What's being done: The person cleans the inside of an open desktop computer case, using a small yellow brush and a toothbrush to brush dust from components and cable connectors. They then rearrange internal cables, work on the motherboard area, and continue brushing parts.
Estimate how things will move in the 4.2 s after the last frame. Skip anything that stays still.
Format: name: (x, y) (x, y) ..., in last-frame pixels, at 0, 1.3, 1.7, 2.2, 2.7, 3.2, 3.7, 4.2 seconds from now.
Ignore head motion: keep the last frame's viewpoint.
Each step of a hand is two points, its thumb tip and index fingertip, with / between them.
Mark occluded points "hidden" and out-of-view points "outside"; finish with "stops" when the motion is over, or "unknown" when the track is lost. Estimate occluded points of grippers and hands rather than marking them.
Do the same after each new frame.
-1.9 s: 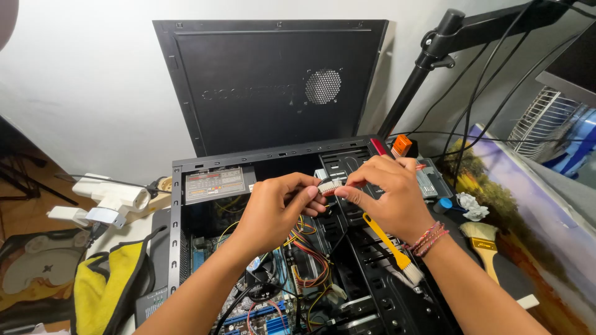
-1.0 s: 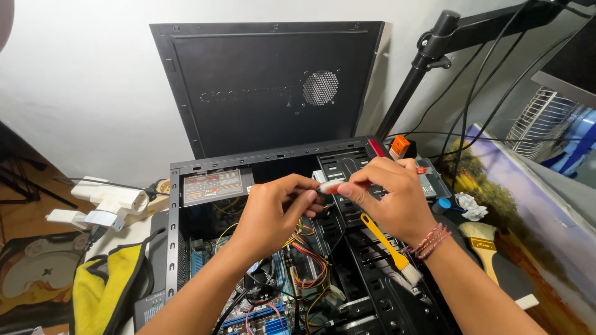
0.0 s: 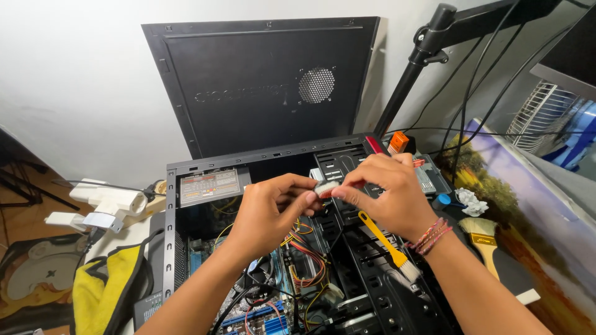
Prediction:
red toothbrush: (357, 185) (360, 186) (350, 194) (348, 194) (354, 192) (356, 188) stops
black cable with connector: (315, 193) (320, 202) stops
left hand: (310, 195)/(315, 186) (321, 215)/(318, 199) (320, 212)/(315, 200) (316, 212)/(315, 200) (321, 211)/(314, 194) (319, 210)/(313, 191) (316, 210)/(311, 192) (312, 211)/(311, 197)
right hand: (336, 196)/(349, 193) (339, 198)/(358, 191) (325, 215)/(345, 203) (326, 212)/(348, 201) (333, 211)/(350, 200) (337, 203)/(353, 193) stops

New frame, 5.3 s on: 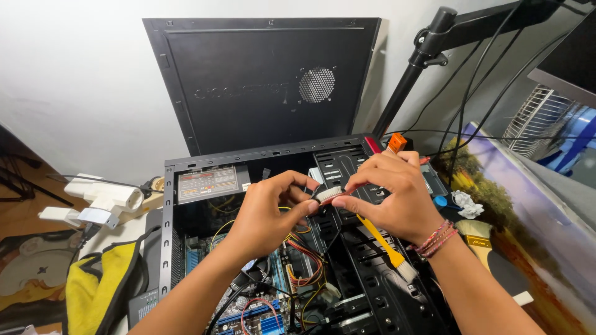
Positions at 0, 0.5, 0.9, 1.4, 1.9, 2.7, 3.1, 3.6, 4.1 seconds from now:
red toothbrush: (359, 189) (365, 180) (359, 187) (366, 180) (368, 182) (378, 174) (360, 177) (355, 181) (354, 171)
black cable with connector: (317, 193) (322, 190) (322, 191) (320, 188) (324, 192) (318, 181) stops
left hand: (316, 205)/(315, 191) (313, 199)/(320, 183) (317, 200)/(321, 185) (312, 194)/(320, 180) (315, 197)/(324, 185) (308, 185)/(315, 179) (304, 182)/(308, 177) stops
right hand: (337, 206)/(355, 195) (345, 201)/(358, 187) (340, 210)/(354, 192) (350, 191)/(361, 183) (348, 186)/(347, 185) (349, 180)/(357, 177) (358, 182)/(354, 173) (352, 187)/(356, 181) (353, 180)/(353, 169)

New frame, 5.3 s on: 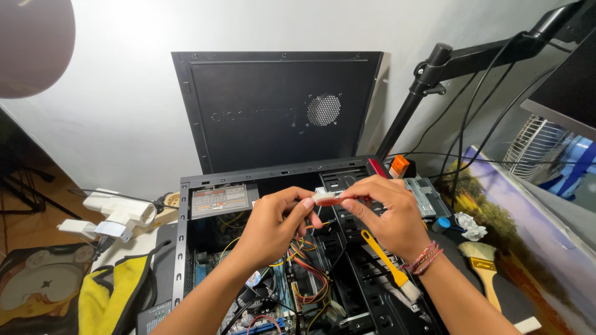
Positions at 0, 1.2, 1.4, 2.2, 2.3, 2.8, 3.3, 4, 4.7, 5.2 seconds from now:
small yellow brush: (391, 265) (391, 265) (394, 267) (373, 215) (373, 213) (371, 207) (370, 192) (366, 208) (365, 213) (368, 208)
black cable with connector: (314, 201) (325, 209) (323, 208) (322, 210) (326, 215) (328, 217) (317, 206) (316, 211) (320, 223) (322, 222)
left hand: (310, 201)/(320, 204) (313, 210)/(316, 206) (311, 211)/(316, 206) (314, 208)/(321, 215) (320, 212)/(329, 219) (325, 214)/(330, 222) (313, 203)/(318, 204) (313, 207)/(319, 209) (311, 228)/(321, 227) (315, 221)/(320, 224)
right hand: (344, 204)/(346, 196) (354, 202)/(364, 201) (362, 241)/(385, 242) (358, 201)/(380, 213) (358, 200)/(381, 211) (357, 197)/(365, 198) (384, 188)/(374, 186) (371, 202)/(366, 203) (370, 205)/(363, 208) (379, 197)/(365, 199)

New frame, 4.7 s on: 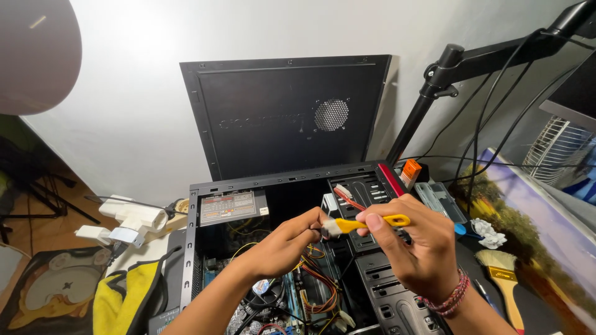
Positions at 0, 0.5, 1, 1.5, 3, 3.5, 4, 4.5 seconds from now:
small yellow brush: (366, 223) (370, 218) (369, 216) (369, 217) (365, 216) (364, 220) (358, 213) (357, 216)
black cable with connector: (325, 231) (326, 230) (323, 223) stops
left hand: (316, 236)/(326, 235) (319, 229)/(325, 232) (317, 222)/(322, 223) (316, 217)/(321, 219) (314, 220)/(319, 218) (314, 221)/(318, 219) (317, 224)/(318, 222) (316, 221)/(316, 217)
right hand: (372, 215)/(366, 217) (382, 205)/(368, 208) (380, 206)/(368, 206) (379, 206)/(366, 207) (374, 203)/(365, 205) (374, 208)/(364, 211) (366, 209)/(362, 205) (362, 213)/(358, 208)

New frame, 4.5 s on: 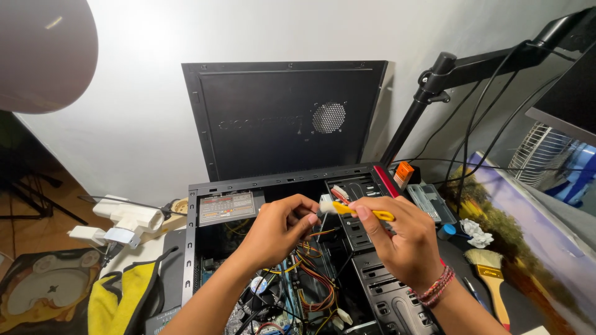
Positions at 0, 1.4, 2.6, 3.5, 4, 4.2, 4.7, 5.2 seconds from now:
small yellow brush: (358, 211) (355, 214) (358, 206) (360, 215) (360, 207) (358, 208) (364, 197) (368, 197)
left hand: (315, 218)/(315, 214) (324, 232)/(316, 217) (322, 229)/(315, 213) (319, 230)/(315, 194) (316, 228)/(314, 190) (315, 225)/(314, 193) (320, 223)/(316, 203) (318, 225)/(313, 210)
right hand: (362, 209)/(357, 205) (362, 209)/(356, 208) (365, 203)/(360, 200) (364, 211)/(358, 206) (365, 204)/(360, 199) (363, 204)/(358, 202) (379, 190)/(362, 192) (388, 187)/(368, 191)

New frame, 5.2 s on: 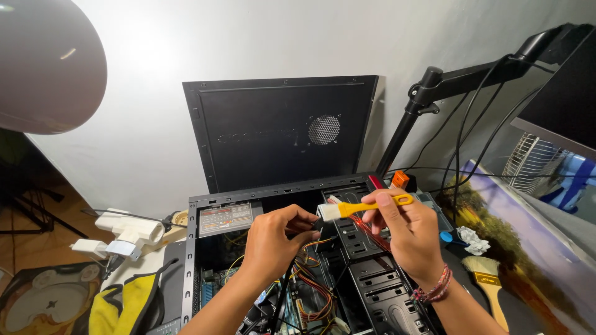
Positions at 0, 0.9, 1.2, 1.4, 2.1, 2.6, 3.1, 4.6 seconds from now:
small yellow brush: (365, 207) (368, 214) (370, 214) (368, 219) (363, 219) (359, 223) (374, 209) (393, 295)
black cable with connector: (318, 224) (322, 228) (323, 229) (322, 230) (321, 229) (319, 229) (320, 220) (313, 207)
left hand: (317, 234)/(312, 220) (319, 236)/(313, 224) (320, 236)/(313, 225) (319, 238)/(314, 226) (322, 235)/(315, 222) (321, 236)/(316, 222) (319, 230)/(318, 213) (308, 215)/(310, 206)
right hand: (384, 197)/(365, 201) (387, 201)/(369, 208) (386, 201)/(369, 209) (385, 204)/(369, 212) (378, 210)/(362, 216) (368, 218)/(357, 217) (388, 199)/(374, 202) (367, 285)/(394, 280)

